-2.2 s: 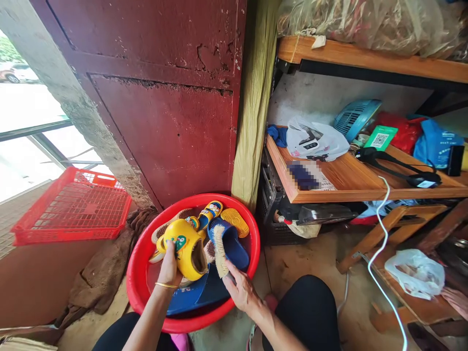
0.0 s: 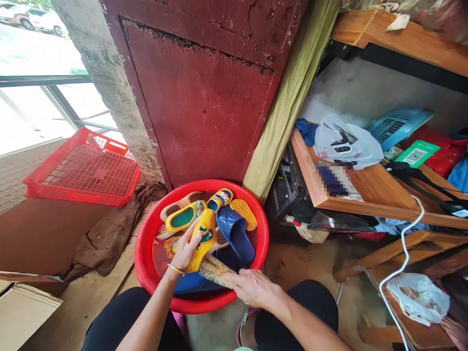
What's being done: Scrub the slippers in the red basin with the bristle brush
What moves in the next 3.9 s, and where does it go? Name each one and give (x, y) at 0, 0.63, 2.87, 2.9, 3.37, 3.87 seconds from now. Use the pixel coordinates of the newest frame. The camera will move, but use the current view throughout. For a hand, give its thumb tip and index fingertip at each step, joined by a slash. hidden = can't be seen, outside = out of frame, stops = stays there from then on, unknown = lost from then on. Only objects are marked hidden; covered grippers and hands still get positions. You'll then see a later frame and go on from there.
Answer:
bristle brush with blue handle: (217, 274) (240, 249) (244, 238) (244, 238) (243, 243) (234, 244)
yellow cartoon slipper: (203, 239) (191, 237) (193, 225) stops
blue slide slipper: (235, 233) (235, 233) (217, 262) (217, 261) (213, 253) (209, 245)
left hand: (203, 234)/(203, 221) (179, 226)/(187, 224) (216, 251)/(209, 252) (216, 250)/(210, 252) unknown
right hand: (237, 291)/(223, 281) (250, 275)/(242, 257) (250, 262)/(245, 243) (250, 262)/(244, 244) (245, 259)/(240, 247) (245, 275)/(235, 254)

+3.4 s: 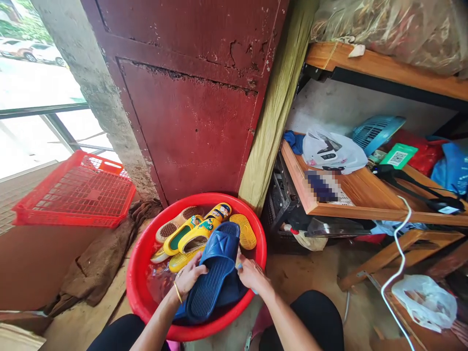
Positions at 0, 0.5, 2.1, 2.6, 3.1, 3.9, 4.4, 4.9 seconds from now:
bristle brush with blue handle: (239, 255) (229, 257) (217, 261) (214, 263) (219, 281) (218, 277) (216, 267) (218, 259)
blue slide slipper: (207, 269) (202, 261) (205, 262) (208, 262) (208, 262) (208, 261) (205, 261) hidden
right hand: (242, 272)/(236, 260) (241, 290)/(231, 268) (225, 283)/(216, 269) (221, 284)/(212, 266) (235, 311)/(224, 291) (229, 312)/(221, 287) (228, 298)/(220, 277) (226, 284)/(218, 267)

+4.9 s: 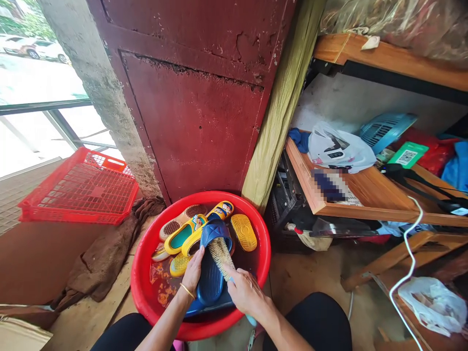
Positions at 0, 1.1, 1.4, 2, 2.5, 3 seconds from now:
bristle brush with blue handle: (223, 259) (234, 249) (225, 245) (232, 254) (232, 244) (230, 251)
right hand: (231, 285)/(223, 267) (244, 279)/(236, 257) (234, 272)/(226, 252) (249, 279)/(237, 262) (242, 270)/(233, 250) (245, 274)/(235, 255)

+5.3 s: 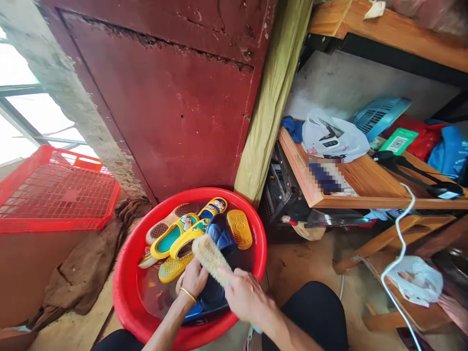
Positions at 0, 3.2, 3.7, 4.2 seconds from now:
bristle brush with blue handle: (214, 261) (201, 259) (222, 245) (242, 243)
right hand: (231, 286)/(219, 264) (220, 281)/(211, 262) (229, 272)/(221, 254) (247, 266)/(243, 248)

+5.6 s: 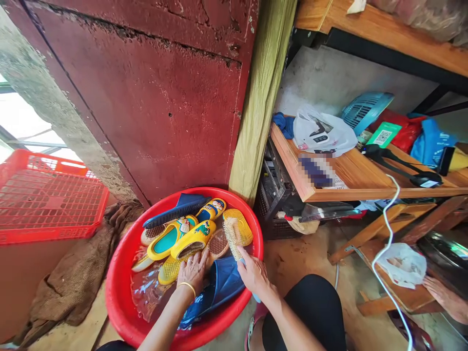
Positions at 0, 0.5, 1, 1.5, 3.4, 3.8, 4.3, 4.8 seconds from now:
bristle brush with blue handle: (235, 241) (238, 240) (236, 240) (238, 239) (234, 234) (245, 225) (241, 245) (236, 241)
beige sandal: (212, 250) (215, 250) (213, 248) (195, 256) hidden (201, 275) (197, 247) (184, 273)
left hand: (203, 281)/(207, 251) (202, 265)/(203, 244) (203, 269)/(205, 244) (201, 251)/(203, 243) unknown
right hand: (241, 263)/(238, 246) (243, 261)/(240, 245) (242, 263)/(239, 244) (241, 266)/(236, 246) (241, 255)/(236, 240) (247, 245)/(243, 233) (246, 264)/(242, 251) (243, 260)/(238, 253)

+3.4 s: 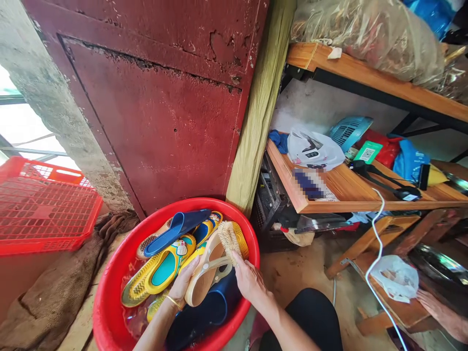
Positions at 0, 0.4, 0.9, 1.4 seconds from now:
bristle brush with blue handle: (231, 245) (242, 236) (237, 257) (233, 252)
beige sandal: hidden (209, 264) (199, 252) (203, 259)
right hand: (238, 267)/(233, 251) (244, 257)/(240, 244) (243, 277)/(238, 263) (240, 272)/(234, 265)

